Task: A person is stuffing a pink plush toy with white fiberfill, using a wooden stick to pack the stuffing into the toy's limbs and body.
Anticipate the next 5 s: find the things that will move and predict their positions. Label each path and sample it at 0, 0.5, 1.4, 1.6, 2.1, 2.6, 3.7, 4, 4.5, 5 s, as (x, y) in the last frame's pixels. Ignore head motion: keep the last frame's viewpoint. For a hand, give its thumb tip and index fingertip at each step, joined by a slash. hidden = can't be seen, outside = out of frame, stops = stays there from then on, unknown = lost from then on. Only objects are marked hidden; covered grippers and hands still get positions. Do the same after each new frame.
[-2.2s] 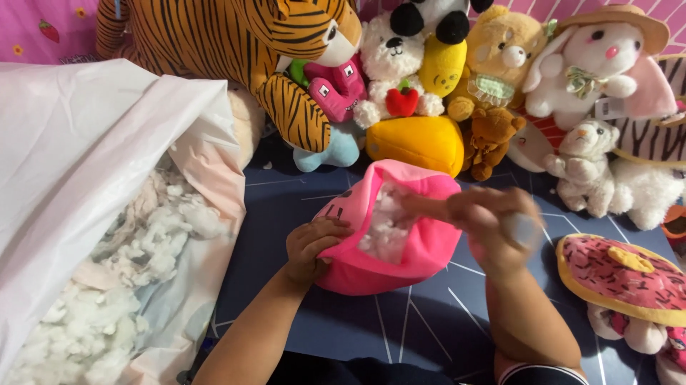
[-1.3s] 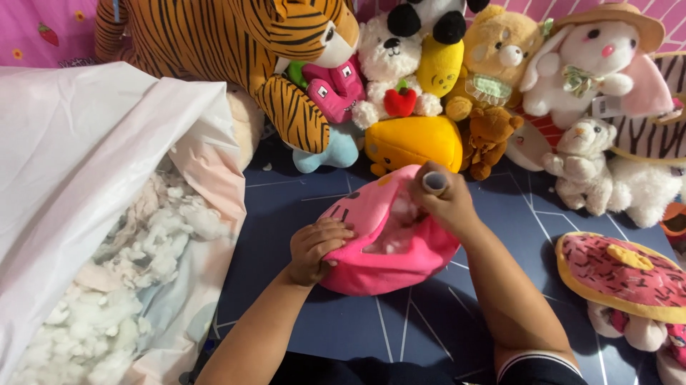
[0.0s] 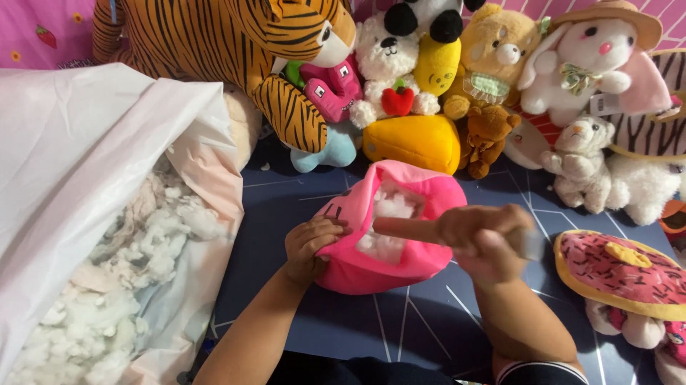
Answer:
wooden stick: (452, 234) (446, 236) (419, 231) (480, 225) (480, 222) (484, 222) (468, 225) (411, 236) (427, 205) (436, 189)
right hand: (471, 232)/(479, 243) (469, 231)/(475, 241) (421, 222)/(431, 228) (507, 229)/(508, 234) (493, 222)/(499, 231) (491, 216)/(501, 225) (499, 227)/(497, 238) (402, 231)/(409, 234) (410, 203)/(419, 202) (429, 173)/(438, 181)

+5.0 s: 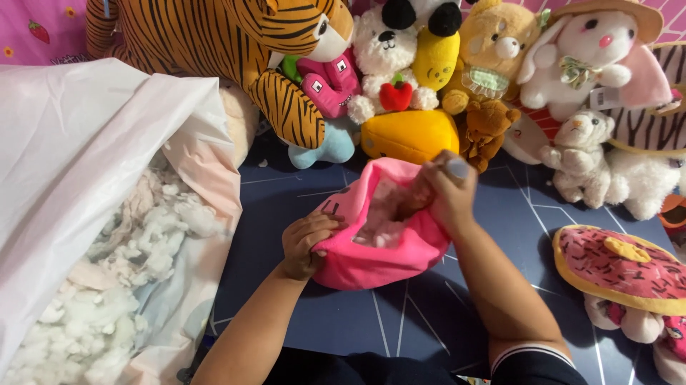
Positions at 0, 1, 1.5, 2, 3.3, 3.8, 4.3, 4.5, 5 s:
wooden stick: (433, 186) (393, 228) (410, 204) (420, 198) (470, 222) (442, 240) (450, 217) (423, 235) (420, 239)
right hand: (426, 169)/(435, 178) (381, 225)/(389, 229) (407, 199)/(411, 195) (411, 188)/(420, 189) (496, 217)/(499, 231) (463, 246)/(458, 252) (463, 206)/(468, 222) (426, 227)/(433, 233) (419, 236)/(425, 236)

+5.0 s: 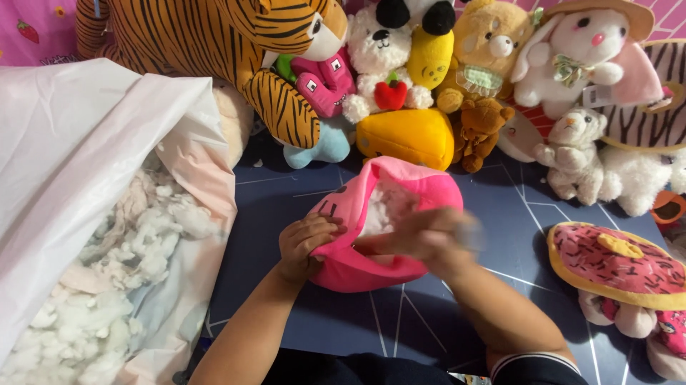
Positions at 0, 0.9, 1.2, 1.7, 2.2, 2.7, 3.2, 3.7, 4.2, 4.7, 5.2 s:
pink plush toy: (383, 225) (382, 225) (380, 226) (381, 227) (379, 228) (380, 224) (384, 231) (388, 232) (347, 220) (380, 273) (387, 271)
wooden stick: (416, 240) (474, 216) (417, 206) (403, 220) (425, 193) (391, 226) (413, 202) (421, 194) (516, 240) (409, 189) (386, 204)
left hand: (329, 264)/(337, 237) (324, 262)/(335, 239) (325, 266)/(333, 238) (327, 268)/(337, 240) (327, 267)/(334, 239) (325, 261)/(335, 235) (333, 272)/(338, 244) (337, 267)/(344, 241) (332, 265)/(334, 262) (381, 344)/(388, 347) (364, 323)/(381, 295)
right hand: (414, 236)/(420, 237) (489, 217)/(492, 229) (406, 192)/(411, 207) (393, 213)/(398, 219) (417, 178)/(424, 188) (383, 224)/(392, 230) (405, 192)/(410, 197) (404, 189)/(412, 191) (614, 292)/(592, 265) (400, 236)/(405, 235) (409, 244)/(404, 241)

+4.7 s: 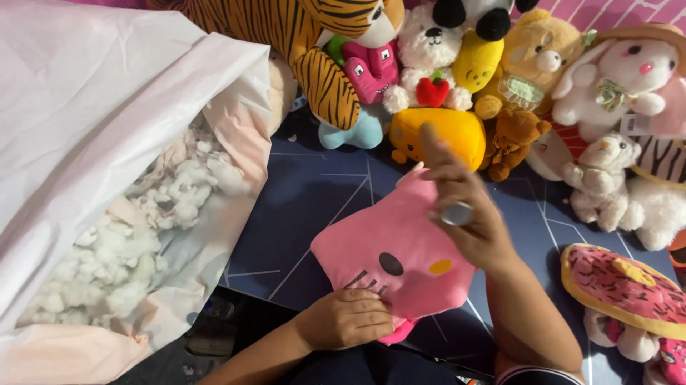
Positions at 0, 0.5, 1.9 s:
wooden stick: (444, 173) (413, 190) (424, 198)
left hand: (388, 320)/(394, 324) (372, 300)/(394, 275) (374, 282)/(387, 290)
right hand: (426, 218)/(434, 215) (431, 231)/(424, 229) (427, 223)/(433, 194)

